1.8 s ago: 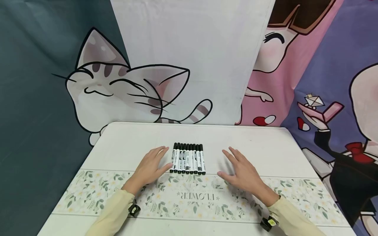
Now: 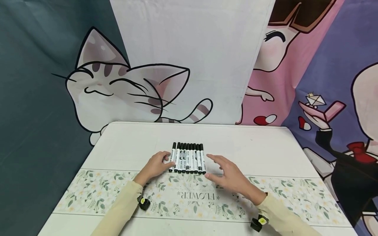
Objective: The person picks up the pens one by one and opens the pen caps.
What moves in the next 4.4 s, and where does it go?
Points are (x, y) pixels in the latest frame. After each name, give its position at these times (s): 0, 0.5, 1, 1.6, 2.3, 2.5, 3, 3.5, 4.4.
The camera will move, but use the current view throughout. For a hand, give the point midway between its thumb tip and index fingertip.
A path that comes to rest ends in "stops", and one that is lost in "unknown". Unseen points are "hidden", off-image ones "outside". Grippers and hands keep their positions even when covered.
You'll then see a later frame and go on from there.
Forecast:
white marker pen: (172, 159) (172, 158) (168, 157) (171, 149) (176, 158) (179, 160) (183, 163) stops
black pen cap: (174, 146) (174, 145) (174, 145) (179, 137) (189, 148) (192, 151) (197, 156) (198, 154) (199, 158)
left hand: (172, 159) (170, 160) (166, 161) (167, 155) (174, 161) (176, 163) (180, 167) (183, 167) (185, 168)
right hand: (206, 165) (204, 159) (205, 157) (207, 151) (201, 150) (198, 151) (195, 156) (195, 157) (196, 160)

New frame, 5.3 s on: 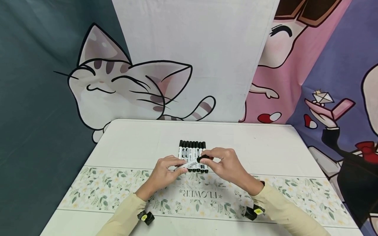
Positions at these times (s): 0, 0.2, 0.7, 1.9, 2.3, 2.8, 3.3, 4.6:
white marker pen: (187, 165) (187, 165) (188, 166) (189, 167) (189, 164) (180, 158) (167, 148) (144, 143)
black pen cap: (203, 159) (203, 159) (203, 159) (204, 160) (205, 158) (212, 152) (221, 149) (233, 137)
left hand: (187, 168) (187, 169) (188, 169) (188, 169) (185, 167) (176, 162) (166, 153) (143, 146)
right hand: (199, 161) (200, 162) (200, 162) (201, 163) (203, 161) (210, 154) (221, 151) (234, 139)

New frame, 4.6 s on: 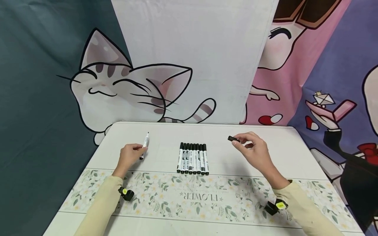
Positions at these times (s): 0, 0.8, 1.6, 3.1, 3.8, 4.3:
black pen cap: (233, 139) (242, 135) (252, 132) (264, 142) (263, 145) (263, 147)
left hand: (143, 148) (144, 152) (142, 149) (163, 158) stops
right hand: (234, 141) (243, 136) (253, 132) (266, 144) stops

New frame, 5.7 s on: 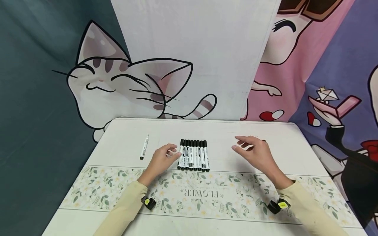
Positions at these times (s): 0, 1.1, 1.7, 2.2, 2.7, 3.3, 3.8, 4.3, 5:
white marker pen: (180, 156) (180, 156) (179, 155) (176, 153) (177, 147) (181, 154) (190, 159) (193, 160) (193, 159)
black pen cap: (182, 142) (182, 142) (180, 142) (180, 140) (185, 136) (195, 145) (206, 152) (209, 155) (210, 154)
left hand: (178, 150) (180, 156) (178, 158) (174, 156) (174, 152) (180, 156) (187, 161) (191, 162) (195, 164)
right hand: (235, 142) (214, 156) (211, 156) (214, 153) (216, 149) (213, 149) (208, 151) (207, 156) (207, 156)

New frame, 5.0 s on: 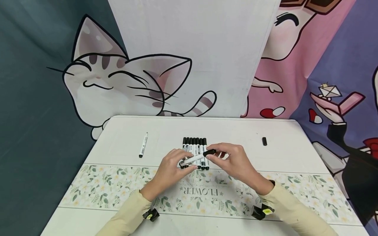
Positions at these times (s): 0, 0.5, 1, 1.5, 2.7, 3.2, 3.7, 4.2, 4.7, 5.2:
white marker pen: (193, 159) (192, 160) (194, 163) (196, 166) (192, 159) (183, 150) (168, 143) (152, 138) (143, 138) (140, 140)
black pen cap: (209, 153) (209, 157) (210, 160) (210, 162) (216, 151) (219, 148) (221, 146) (226, 144) (231, 142) (237, 139)
left hand: (195, 163) (193, 164) (194, 167) (194, 168) (187, 164) (179, 156) (165, 147) (150, 141) (141, 140) (137, 143)
right hand: (206, 155) (206, 159) (207, 162) (208, 164) (216, 153) (219, 151) (221, 149) (226, 147) (232, 144) (238, 141)

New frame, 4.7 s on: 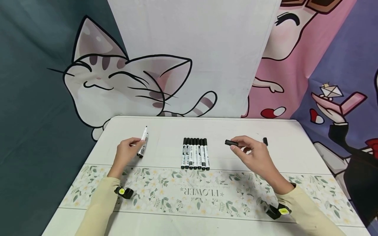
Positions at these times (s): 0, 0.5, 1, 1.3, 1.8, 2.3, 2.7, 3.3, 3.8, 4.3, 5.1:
black pen cap: (232, 143) (237, 140) (243, 137) (251, 134) (262, 129) (269, 127) (271, 129) (272, 135) (271, 139) (269, 142) (269, 144)
left hand: (141, 141) (137, 143) (137, 145) (137, 146) (138, 145) (140, 141) (148, 142) (160, 148) (167, 155) (172, 156) (175, 148)
right hand: (232, 145) (239, 142) (246, 139) (253, 136) (264, 132) (272, 129) (273, 131) (274, 136) (274, 140) (274, 142) (265, 133)

